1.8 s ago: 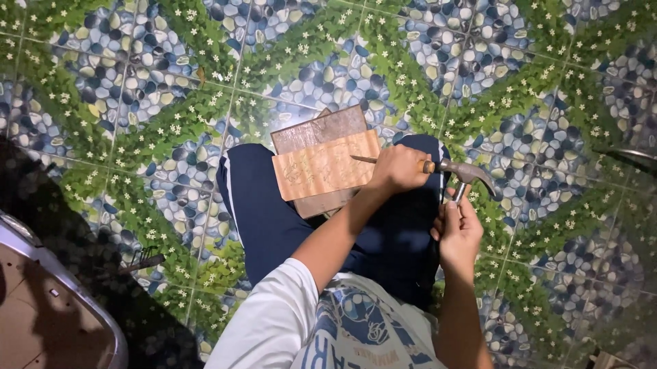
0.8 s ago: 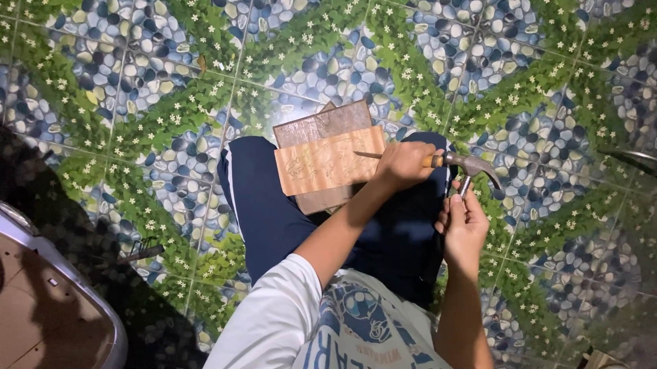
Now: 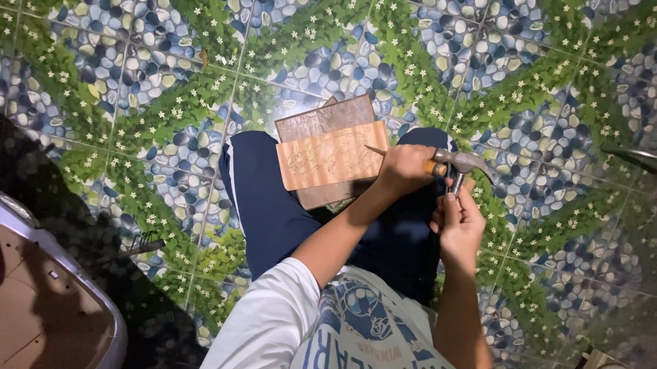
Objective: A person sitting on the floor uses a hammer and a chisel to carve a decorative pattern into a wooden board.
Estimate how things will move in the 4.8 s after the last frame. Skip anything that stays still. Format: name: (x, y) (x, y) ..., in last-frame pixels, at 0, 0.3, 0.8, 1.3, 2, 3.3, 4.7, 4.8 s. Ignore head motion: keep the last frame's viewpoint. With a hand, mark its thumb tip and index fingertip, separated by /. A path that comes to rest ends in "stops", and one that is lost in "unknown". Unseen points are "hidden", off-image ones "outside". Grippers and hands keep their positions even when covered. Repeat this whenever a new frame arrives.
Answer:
metal claw hammer: (458, 180) (463, 176) (440, 172) (413, 200) (397, 210) (402, 198) (428, 180) (434, 179)
wooden-handled chisel: (404, 159) (398, 162) (390, 167) (371, 187) (364, 197) (366, 182) (369, 170) (370, 170)
left hand: (438, 166)/(427, 164) (436, 167)/(422, 174) (429, 178)/(420, 182) (405, 199)/(392, 200) (393, 201)/(374, 209) (401, 188)/(387, 189) (411, 162)/(396, 172) (410, 161)/(398, 169)
right hand: (451, 195)/(447, 179) (442, 181)/(450, 171) (422, 183)/(429, 176) (396, 208)/(400, 203) (382, 217)/(388, 212) (388, 204)/(392, 204) (420, 190)/(422, 178) (425, 196)/(425, 184)

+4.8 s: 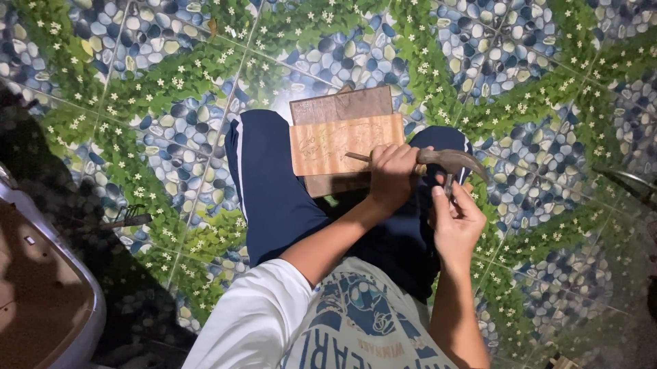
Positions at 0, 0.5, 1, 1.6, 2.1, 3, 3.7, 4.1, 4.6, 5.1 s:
metal claw hammer: (449, 178) (457, 184) (457, 185) (457, 186) (459, 187) (456, 187) (457, 188) (461, 187) (456, 187) (456, 186)
left hand: (428, 158)/(414, 165) (434, 144)/(415, 163) stops
right hand: (437, 194)/(440, 182) (452, 199)/(442, 187) (451, 199)/(442, 186) (453, 198)/(443, 188) (454, 197)/(444, 188) (452, 197)/(440, 190) (452, 197)/(440, 191) (456, 197)/(444, 189) (450, 196)/(439, 190) (449, 195)/(437, 190)

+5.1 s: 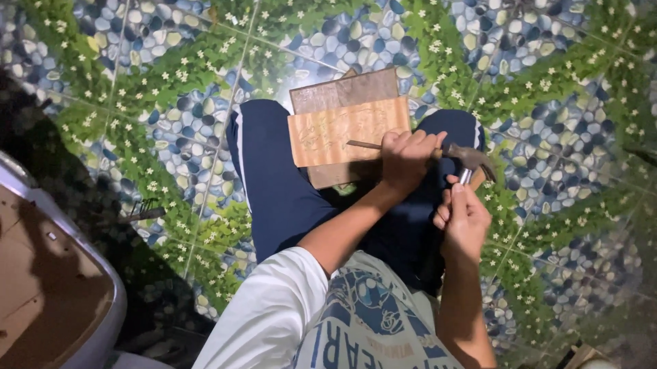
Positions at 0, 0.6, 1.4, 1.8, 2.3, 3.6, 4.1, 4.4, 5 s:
right hand: (458, 185)/(446, 180) (465, 188)/(454, 180) (459, 189)/(447, 182) (465, 190)/(455, 180) (460, 194)/(452, 180) (453, 195)/(445, 181) stops

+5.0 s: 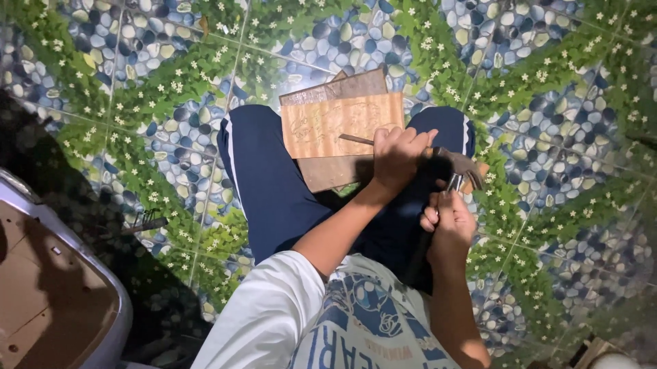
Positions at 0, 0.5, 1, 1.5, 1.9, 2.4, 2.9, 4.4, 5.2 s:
right hand: (445, 192)/(433, 189) (448, 192)/(440, 182) (452, 195)/(442, 188) (444, 194)/(437, 183) (457, 192)/(445, 191) (444, 193)/(436, 181) (445, 192)/(435, 192) (456, 192)/(447, 178) (451, 191)/(439, 178)

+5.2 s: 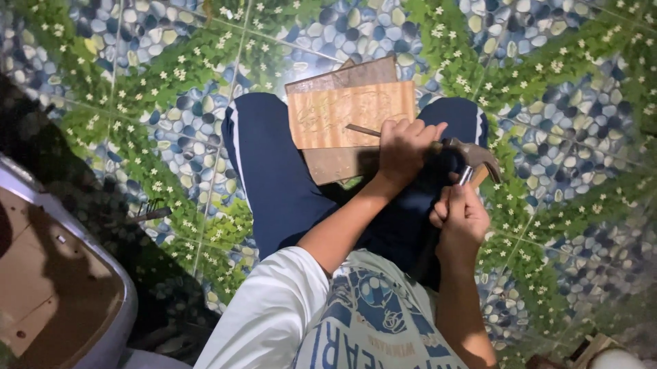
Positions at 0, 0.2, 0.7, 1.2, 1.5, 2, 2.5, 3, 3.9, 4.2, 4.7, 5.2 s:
metal claw hammer: (466, 174) (467, 174) (468, 175) (469, 176) (470, 177) (468, 175) (470, 176) (472, 174) (481, 174) (472, 172) (449, 159) (447, 121)
wooden-handled chisel: (393, 137) (394, 136) (393, 136) (391, 136) (394, 136) (394, 135) (394, 135) (402, 138) (387, 151) (389, 152) (396, 144) (394, 125)
left hand: (446, 128)/(428, 140) (446, 127)/(428, 140) (445, 125)/(427, 138) (443, 125)/(425, 139) (447, 125)/(427, 140) (448, 125)/(429, 138) (446, 124)/(426, 140) (461, 139)/(443, 139) (441, 157)/(423, 162) (430, 155)/(421, 167) (439, 156)/(426, 159) (434, 129)/(427, 125)
right hand: (460, 185)/(448, 172) (460, 185)/(449, 171) (460, 184)/(445, 181) (460, 185)/(445, 188) (461, 186)/(447, 182) (460, 185)/(446, 178) (459, 188)/(451, 178) (464, 179)/(447, 191) (475, 185)/(466, 173) (456, 182)/(458, 170) (423, 170)/(436, 154) (429, 128)/(432, 129)

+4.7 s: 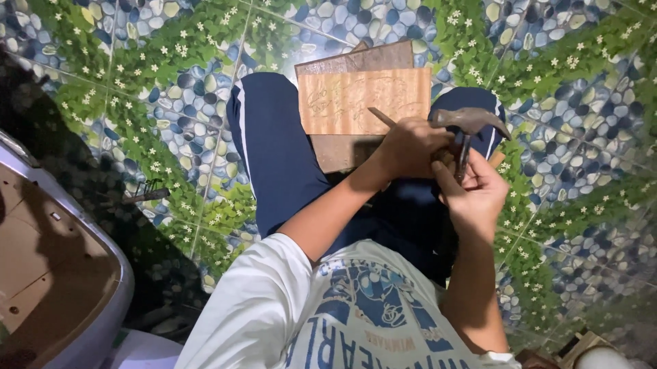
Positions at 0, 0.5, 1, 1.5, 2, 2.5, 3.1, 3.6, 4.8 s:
metal claw hammer: (464, 152) (466, 112) (466, 102) (472, 98) (472, 93) (487, 87) (500, 102) (504, 95) (508, 87)
wooden-handled chisel: (409, 134) (410, 114) (398, 112) (404, 107) (406, 104) (409, 101) (406, 97) (404, 93) (404, 88)
left hand: (454, 148)/(439, 151) (452, 120)/(444, 115) (447, 106)/(437, 107) (451, 96)/(447, 100) (452, 93)/(448, 94) (458, 78)/(442, 97) (456, 69)/(440, 87) (452, 65)/(438, 78) (449, 58)/(434, 70)
right hand: (436, 163)/(451, 146) (446, 118)/(449, 120) (449, 108)/(451, 108) (454, 104)/(456, 103) (457, 96)/(457, 97) (485, 98)/(467, 97) (494, 116)/(478, 109) (500, 107)/(484, 99) (503, 99)/(488, 94)

